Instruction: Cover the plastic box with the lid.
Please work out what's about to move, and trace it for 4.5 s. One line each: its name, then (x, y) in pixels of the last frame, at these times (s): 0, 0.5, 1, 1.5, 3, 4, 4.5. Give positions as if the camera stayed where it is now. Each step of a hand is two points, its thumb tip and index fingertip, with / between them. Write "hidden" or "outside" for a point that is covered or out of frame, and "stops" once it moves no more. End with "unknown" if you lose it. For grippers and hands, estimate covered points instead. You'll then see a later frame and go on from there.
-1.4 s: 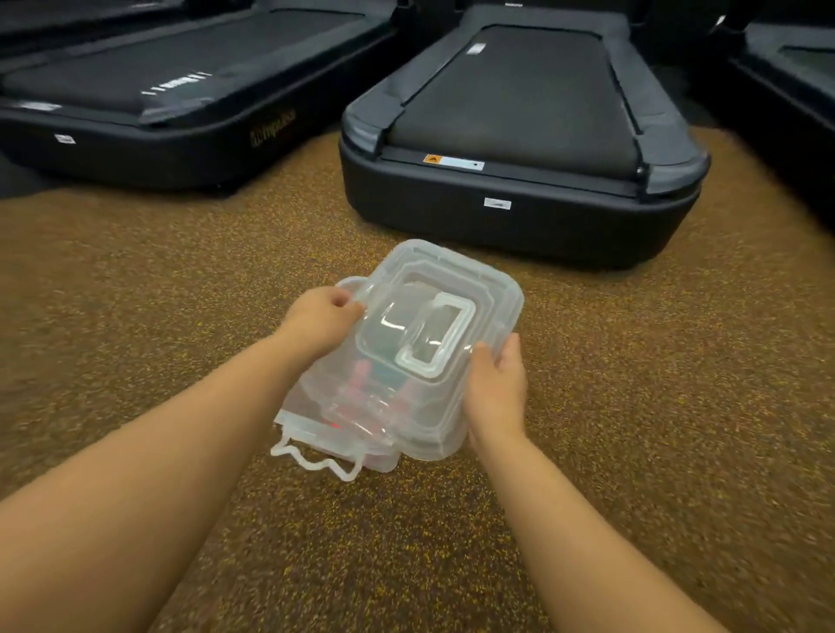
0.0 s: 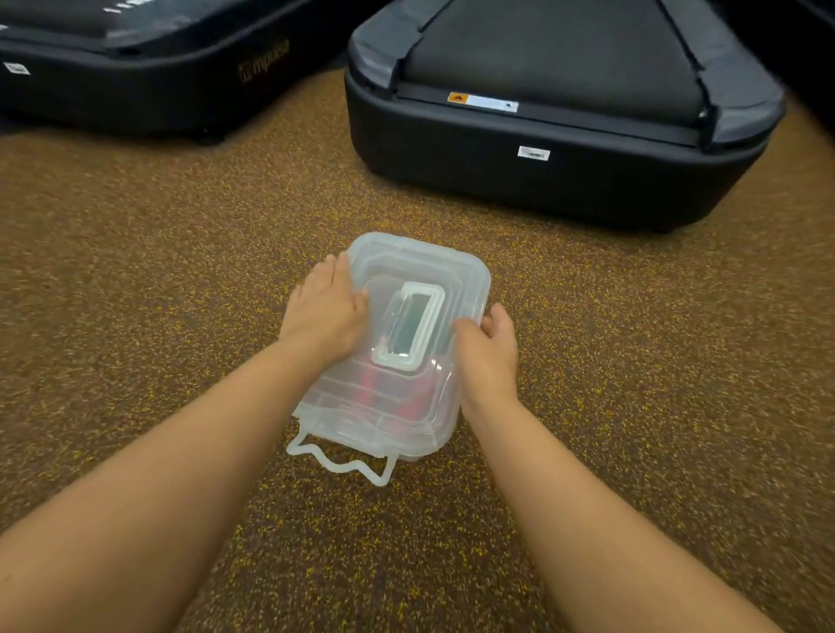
clear plastic lid with white handle: (398, 339) (395, 344) (396, 346) (395, 348) (409, 358) (410, 358) (419, 358)
left hand: (359, 285)/(339, 250) (421, 268)/(411, 228) (417, 245)/(412, 226) (425, 250)/(425, 217) (342, 363)/(332, 310) (352, 480)/(385, 370) (393, 460)/(399, 357)
right hand: (457, 326)/(483, 298) (484, 249)/(470, 269) (448, 240)/(453, 248) (442, 253)/(454, 243) (437, 406)/(463, 352) (389, 485)/(404, 410) (419, 479)/(419, 397)

